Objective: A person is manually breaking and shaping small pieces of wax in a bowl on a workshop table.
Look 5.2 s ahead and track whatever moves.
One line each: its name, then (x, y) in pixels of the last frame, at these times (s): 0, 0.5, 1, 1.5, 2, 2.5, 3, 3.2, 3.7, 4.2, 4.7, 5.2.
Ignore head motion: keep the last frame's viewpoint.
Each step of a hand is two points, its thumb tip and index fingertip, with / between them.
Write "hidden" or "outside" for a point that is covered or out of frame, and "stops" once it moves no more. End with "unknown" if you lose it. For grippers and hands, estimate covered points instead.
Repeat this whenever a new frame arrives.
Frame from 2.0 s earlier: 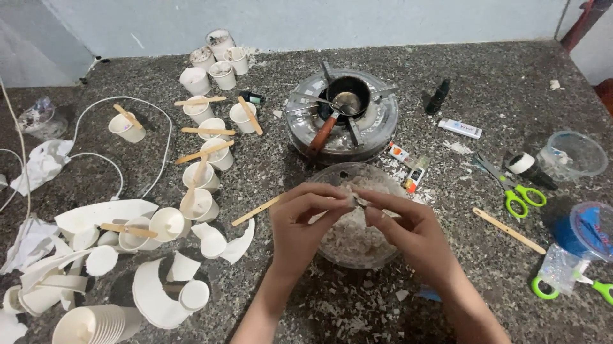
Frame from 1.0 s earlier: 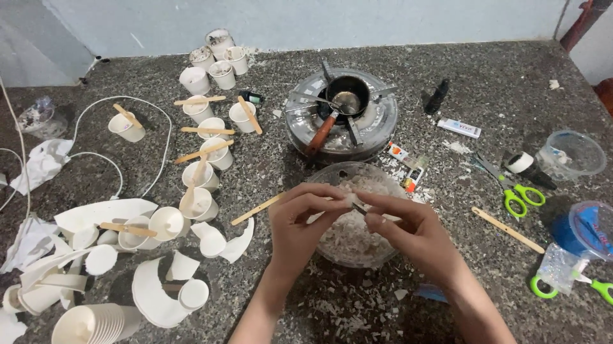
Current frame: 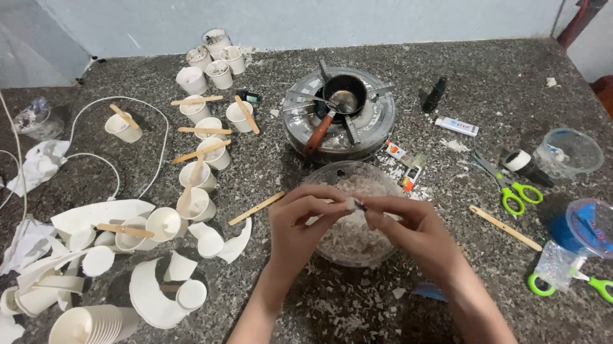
small dark metal blade: (360, 205) (363, 208) (371, 190) (358, 202) (356, 202) (358, 210) (366, 206) (358, 215) (356, 207) (360, 198) (368, 197) (355, 203)
small white wax chunk: (351, 204) (352, 203) (341, 195) (344, 194) (341, 194) (346, 203) (352, 209) (347, 204) (344, 201) (350, 199) (341, 193) (345, 199)
left hand: (355, 204)/(353, 205) (354, 205)/(354, 206) (340, 199)/(337, 194) (346, 204)/(338, 191) (344, 205)/(342, 177) (351, 216)/(352, 193) (352, 221)/(350, 204) (348, 216)/(346, 202) (345, 213)/(344, 199) (348, 210)/(347, 196) (343, 206)/(342, 186) (348, 210)/(348, 193)
right hand: (372, 216)/(360, 197) (369, 213)/(358, 195) (382, 202)/(370, 187) (367, 211)/(353, 187) (364, 216)/(354, 189) (366, 221)/(355, 192) (374, 216)/(360, 199) (369, 223)/(356, 194) (364, 219)/(354, 198) (366, 207)/(356, 190) (375, 208)/(367, 196) (367, 217)/(361, 213)

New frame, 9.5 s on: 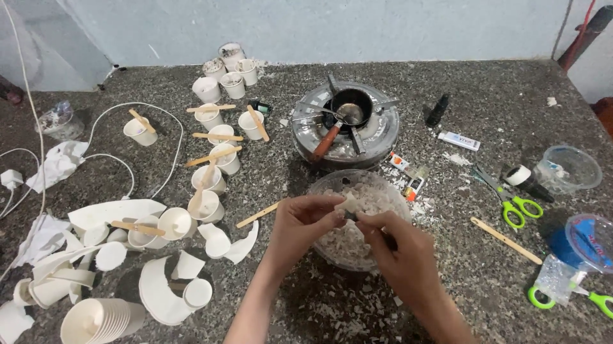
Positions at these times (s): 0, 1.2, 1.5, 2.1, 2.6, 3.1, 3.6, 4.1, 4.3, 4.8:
small dark metal blade: (351, 216) (360, 209) (356, 210) (360, 211) (358, 213) (354, 215) (357, 210) (355, 213) (366, 203) (354, 213)
right hand: (362, 230)/(358, 221) (369, 221)/(363, 207) (366, 224)/(359, 215) (373, 224)/(368, 220) (369, 226)/(366, 221) (368, 227)/(364, 222) (368, 223)/(366, 220) (366, 225)/(363, 222) (377, 217)/(374, 218) (365, 226)/(363, 222)

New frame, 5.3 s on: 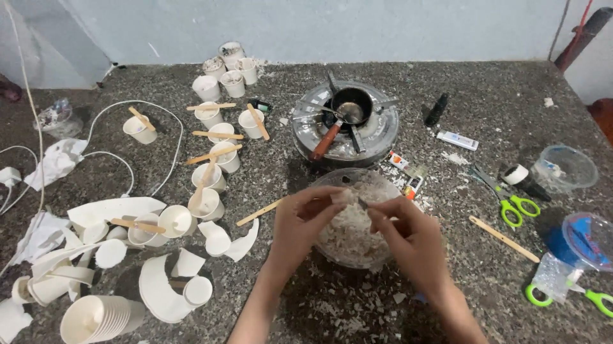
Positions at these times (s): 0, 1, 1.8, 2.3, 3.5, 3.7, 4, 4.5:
small dark metal blade: (363, 204) (359, 208) (370, 202) (369, 204) hidden hidden hidden (367, 188)
small white wax chunk: (343, 197) (347, 205) (353, 207) (353, 206) hidden hidden hidden hidden
left hand: (343, 207)/(345, 193) (348, 216)/(350, 198) (352, 217)/(355, 200) (354, 215)/(354, 199) (353, 204)/(352, 191) (364, 201)/(362, 199) (367, 197)/(366, 196) (338, 192)/(345, 180)
right hand: (374, 215)/(370, 217) (374, 219)/(366, 218) (379, 215)/(372, 214) (380, 215)/(373, 212) (408, 193)/(399, 189) (403, 197)/(399, 188) (397, 198)/(395, 192) (374, 199)/(365, 190)

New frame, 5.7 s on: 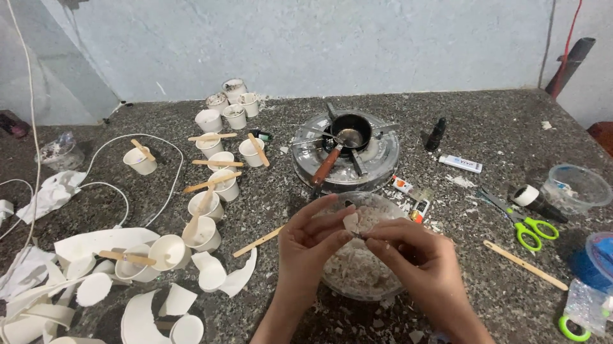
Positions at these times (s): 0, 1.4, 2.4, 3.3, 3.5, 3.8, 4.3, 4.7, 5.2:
small dark metal blade: (359, 236) (373, 224) (366, 230) (374, 222) (372, 226) (365, 230) (371, 226) (374, 226) (366, 237)
flat white wax piece: (351, 223) (362, 228) (361, 231) (366, 230) (365, 231) (361, 229) (362, 230) (366, 231) (359, 231)
left hand: (350, 234)/(337, 197) (358, 237)/(340, 200) (358, 236)/(342, 204) (363, 239)/(345, 206) (362, 239)/(344, 206) stops
right hand: (369, 244)/(364, 237) (386, 231)/(377, 233) (373, 239)/(367, 236) (385, 232)/(377, 232) (379, 235)/(373, 235) (371, 239)/(365, 239) (375, 238)/(370, 237) (379, 235)/(376, 234) (369, 241)/(363, 247)

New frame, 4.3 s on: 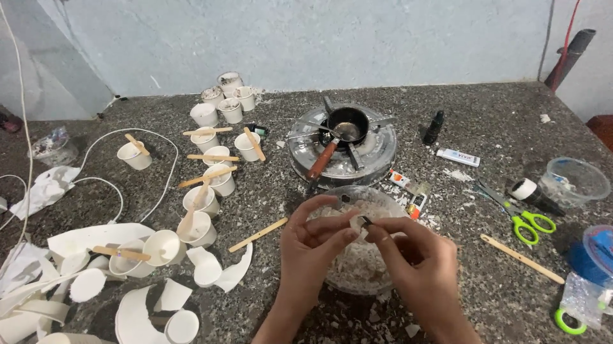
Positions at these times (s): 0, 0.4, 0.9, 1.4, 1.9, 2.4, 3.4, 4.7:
small dark metal blade: (367, 221) (370, 221) (362, 232) (359, 230) (356, 234) (355, 239) (356, 243) (358, 226)
left hand: (356, 233)/(340, 201) (356, 233)/(339, 201) (353, 234)/(334, 194) (346, 232)/(329, 193) (346, 235)/(328, 196) (347, 237)/(327, 193) (347, 238)/(324, 188) (346, 232)/(324, 185)
right hand: (372, 233)/(367, 232) (375, 230)/(372, 229) (365, 236)/(359, 242) (367, 239)/(362, 231) (365, 246)/(364, 242) (365, 248)/(362, 245) (363, 249)/(360, 250) (369, 232)/(361, 240)

